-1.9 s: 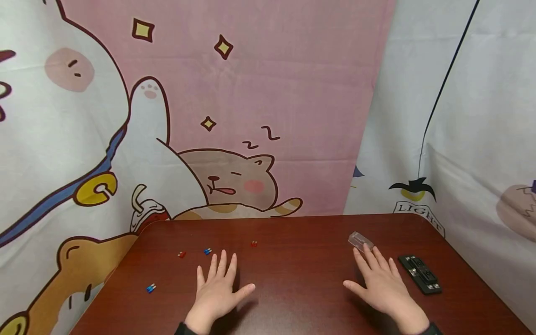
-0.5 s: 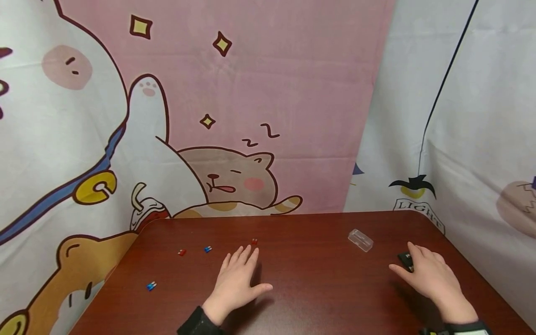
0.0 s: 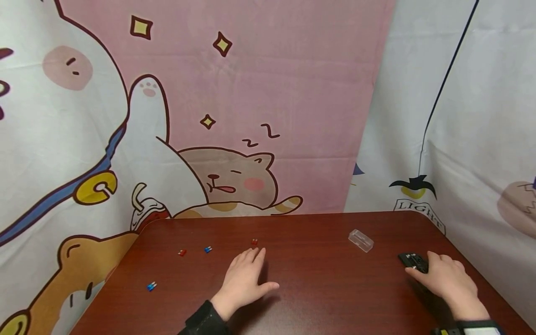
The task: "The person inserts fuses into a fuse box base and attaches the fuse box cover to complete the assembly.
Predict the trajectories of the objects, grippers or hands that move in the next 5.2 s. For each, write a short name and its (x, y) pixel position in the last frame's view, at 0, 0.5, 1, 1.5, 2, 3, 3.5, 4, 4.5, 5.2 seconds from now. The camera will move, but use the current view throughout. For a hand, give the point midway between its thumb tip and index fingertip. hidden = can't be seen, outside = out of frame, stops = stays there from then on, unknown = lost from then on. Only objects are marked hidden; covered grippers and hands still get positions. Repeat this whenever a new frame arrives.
black fuse box base: (419, 270) (419, 270) (420, 271) (419, 271) (401, 263) (334, 260) (314, 264) (304, 268) (299, 268) (295, 273)
left hand: (269, 269) (275, 271) (279, 272) (286, 272) (290, 270) (293, 265) (296, 265) (291, 272) (286, 275) (282, 280)
right hand: (421, 268) (428, 279) (430, 285) (430, 287) (410, 277) (343, 269) (323, 271) (313, 274) (307, 275) (304, 278)

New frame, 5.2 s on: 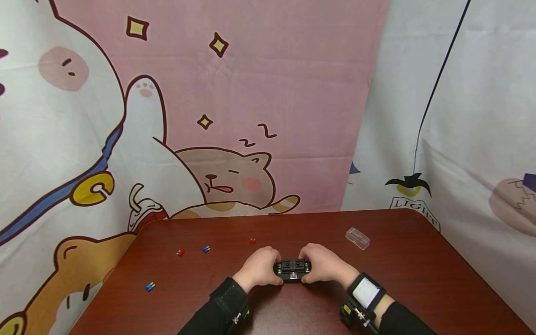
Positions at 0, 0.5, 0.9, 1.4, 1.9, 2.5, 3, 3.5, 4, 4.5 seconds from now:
left hand: (280, 278) (279, 278) (279, 279) (279, 279) (279, 278) (279, 279) (281, 277) (273, 261) (259, 249) (251, 246)

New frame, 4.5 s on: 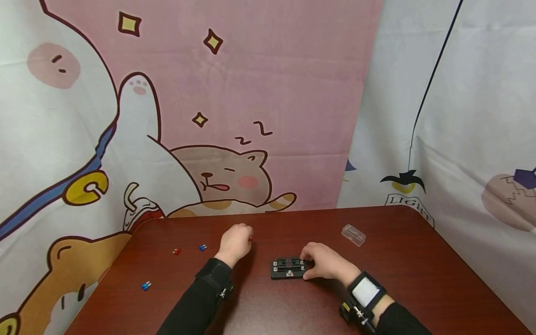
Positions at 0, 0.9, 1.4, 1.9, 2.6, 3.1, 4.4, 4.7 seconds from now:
left hand: (247, 244) (247, 242) (247, 242) (247, 242) (250, 243) (249, 241) (275, 241) (283, 245)

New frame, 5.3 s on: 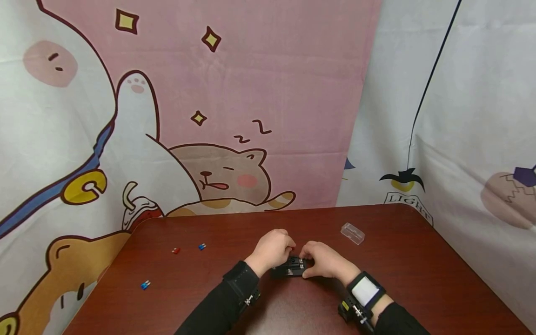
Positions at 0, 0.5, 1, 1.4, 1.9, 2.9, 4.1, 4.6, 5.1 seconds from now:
left hand: (293, 251) (295, 256) (295, 258) stops

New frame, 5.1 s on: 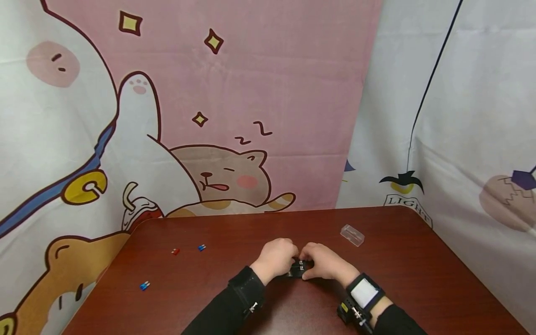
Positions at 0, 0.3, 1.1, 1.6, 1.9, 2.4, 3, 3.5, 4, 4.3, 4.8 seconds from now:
left hand: (294, 262) (288, 257) (249, 245) (223, 244) (208, 245) (184, 244) (173, 246) stops

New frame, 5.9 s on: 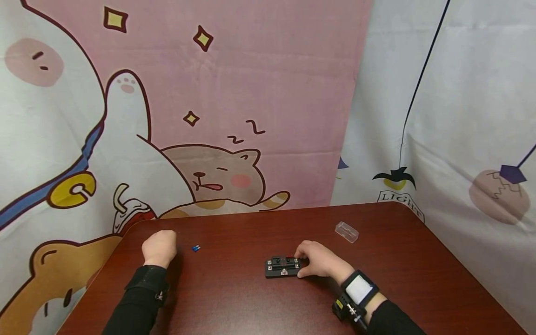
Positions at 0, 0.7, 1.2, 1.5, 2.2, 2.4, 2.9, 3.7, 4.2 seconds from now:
red blade fuse: hidden hidden hidden hidden (224, 245) (230, 245) (246, 247) (272, 253) (283, 255)
left hand: (167, 246) (173, 246) (181, 249) (192, 250) (220, 248) (227, 248) (244, 248) (271, 254) (283, 257)

